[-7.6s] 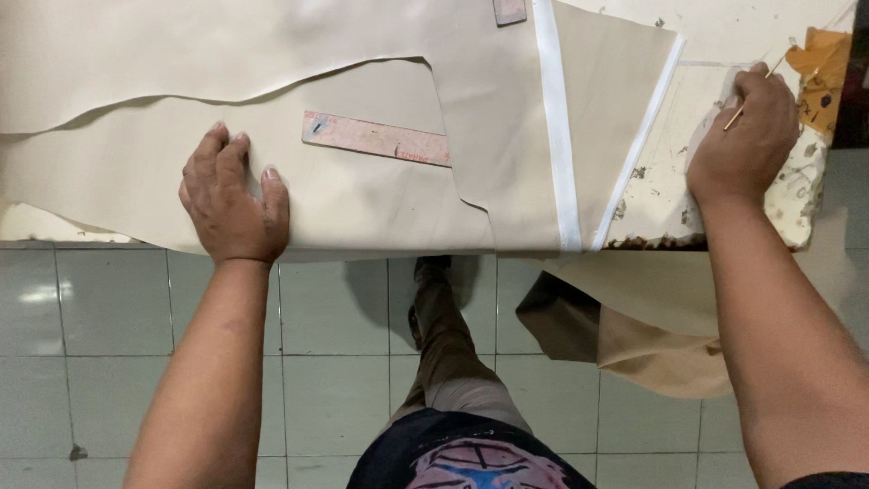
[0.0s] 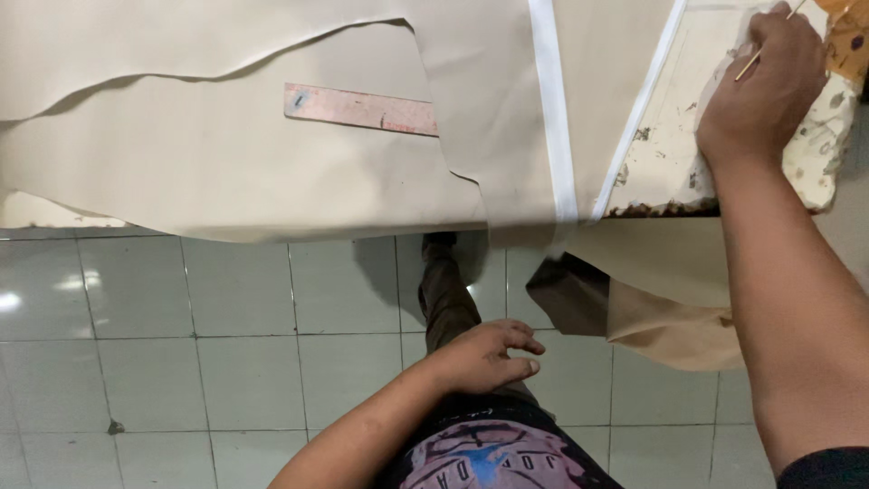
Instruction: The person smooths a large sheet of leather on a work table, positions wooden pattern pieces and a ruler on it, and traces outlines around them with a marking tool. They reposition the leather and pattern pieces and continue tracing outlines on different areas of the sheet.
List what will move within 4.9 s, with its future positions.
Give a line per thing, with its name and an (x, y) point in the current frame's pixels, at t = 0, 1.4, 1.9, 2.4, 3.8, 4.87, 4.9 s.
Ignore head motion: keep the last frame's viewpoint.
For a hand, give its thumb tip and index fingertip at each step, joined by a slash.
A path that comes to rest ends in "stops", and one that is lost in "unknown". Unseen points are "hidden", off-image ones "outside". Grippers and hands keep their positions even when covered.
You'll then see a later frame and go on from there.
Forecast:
thin gold marking pen: (767, 42) outside outside outside outside outside outside
left hand: (533, 370)/(543, 353) outside outside outside outside stops
right hand: (765, 4)/outside outside outside outside outside outside outside

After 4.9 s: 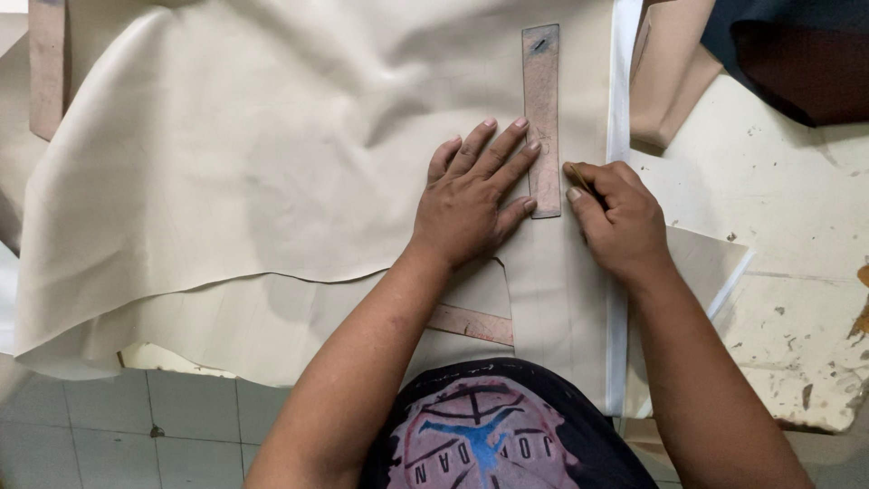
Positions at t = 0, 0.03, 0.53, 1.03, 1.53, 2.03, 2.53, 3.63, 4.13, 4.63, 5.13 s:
thin gold marking pen: (580, 179) (580, 180) (575, 185) (547, 191) (560, 283) (436, 347) (441, 316) (538, 309) (640, 341) (659, 335) (662, 331)
pinkish-brown pattern strip: (542, 122) (542, 122) (541, 122) (540, 118) (543, 257) (410, 331) (401, 326) stops
left hand: (533, 202)/(534, 145) (533, 202)/(534, 145) (535, 205)/(535, 146) (488, 219)/(490, 174) (355, 328)/(334, 292) (319, 354)/(311, 321) (255, 297)/(240, 275) (264, 272)/(254, 242) (319, 280)/(309, 240) (368, 273)/(356, 229) (409, 278)/(411, 229)
right hand: (572, 192)/(569, 168) (573, 192)/(569, 168) (567, 195)/(568, 172) (529, 199)/(565, 168) (556, 305)/(556, 306) (443, 358)/(446, 340) (444, 328)/(447, 308) (534, 319)/(543, 311) (629, 341)/(632, 342) (651, 334)/(649, 337) (657, 329)/(656, 334)

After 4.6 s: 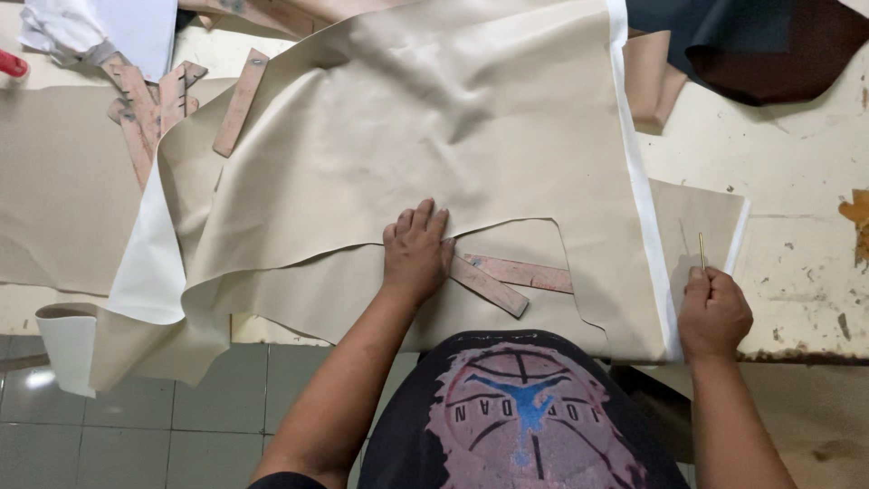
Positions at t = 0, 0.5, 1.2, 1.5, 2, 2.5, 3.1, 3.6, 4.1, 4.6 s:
thin gold marking pen: (702, 253) (704, 252) (703, 253) (724, 254) (726, 229) (671, 197) (631, 203) (557, 246) (490, 286) (507, 279)
pinkish-brown pattern strip: (483, 284) (483, 284) (483, 284) (483, 284) (483, 284) (483, 284) (483, 284) (483, 284) (472, 279) (470, 269)
left hand: (452, 243)/(443, 209) (486, 244)/(487, 204) (521, 229)/(530, 188) (527, 233)/(531, 192) (527, 233)/(528, 195) (529, 228)/(532, 192) (531, 227)/(533, 193) (512, 213)/(524, 194) (462, 213)/(468, 196) (404, 190)/(417, 183)
right hand: (695, 249)/(695, 262) (699, 247)/(700, 260) (701, 256)/(697, 256) (711, 270)/(708, 259) (710, 246)/(703, 235) (662, 213)/(654, 207) (630, 206)/(622, 198) (512, 306)/(507, 260) (503, 306)/(494, 263) (522, 291)/(523, 278)

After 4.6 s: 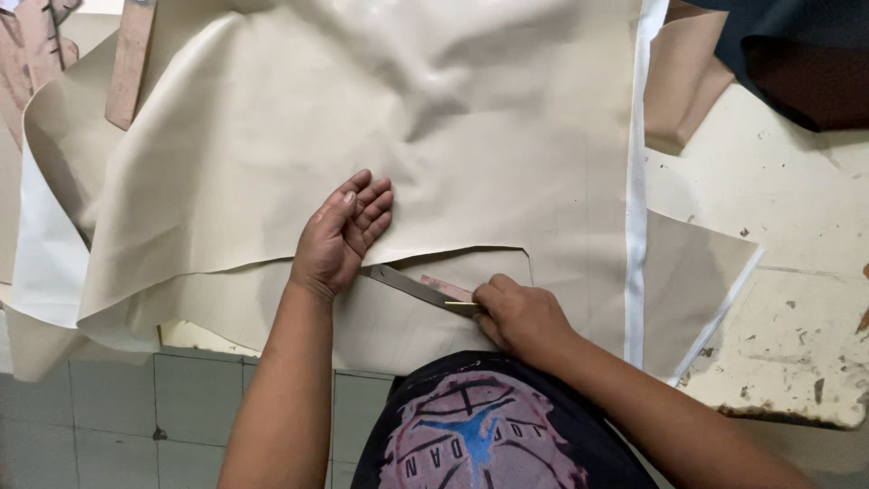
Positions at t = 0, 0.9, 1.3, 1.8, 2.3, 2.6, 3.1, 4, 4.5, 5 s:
thin gold marking pen: (463, 304) (603, 176) (594, 174) (586, 181) (582, 181) (581, 183) (598, 197) (593, 64) (577, 57) (587, 37)
pinkish-brown pattern strip: (422, 291) (571, 131) stops
left hand: (347, 193)/(367, 176) (486, 164)/(489, 145) (553, 189)/(554, 111) (560, 196)/(561, 124) (559, 190)/(555, 142) (560, 190)/(554, 144) (557, 190)/(555, 142) (550, 177)/(572, 119) (549, 177)/(573, 123) (542, 171)/(566, 136)
right hand: (478, 320)/(481, 306) (583, 188)/(589, 189) (575, 186)/(586, 186) (572, 191)/(590, 158) (571, 191)/(589, 155) (570, 192)/(586, 158) (585, 211)/(586, 179) (577, 67)/(575, 64) (560, 59)/(567, 58) (568, 40)/(571, 40)

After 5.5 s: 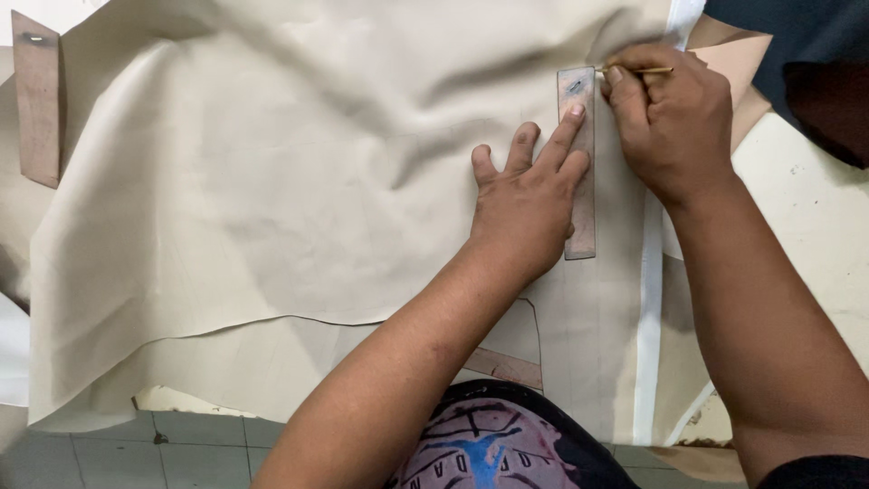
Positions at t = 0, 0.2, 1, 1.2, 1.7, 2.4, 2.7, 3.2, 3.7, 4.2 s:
thin gold marking pen: (638, 71) (632, 136) (634, 272) (609, 285) (687, 207) (624, 88) (687, 83) (699, 97) (674, 107) (586, 118)
pinkish-brown pattern strip: (578, 163) (579, 163) (578, 163) (577, 163) (438, 164) (430, 168) stops
left hand: (551, 222)/(576, 171) (555, 226)/(579, 164) (559, 236)/(579, 164) (559, 232)/(580, 162) (479, 230)/(482, 178) (464, 231)/(465, 182) stops
right hand: (621, 75)/(617, 76) (612, 141)/(614, 141) (613, 270)/(608, 261) (592, 280)/(587, 269) (655, 197)/(656, 186) (599, 86)/(596, 83) (649, 75)/(651, 77) (659, 92)/(663, 92) (640, 103)/(644, 108) (562, 117)/(562, 110)

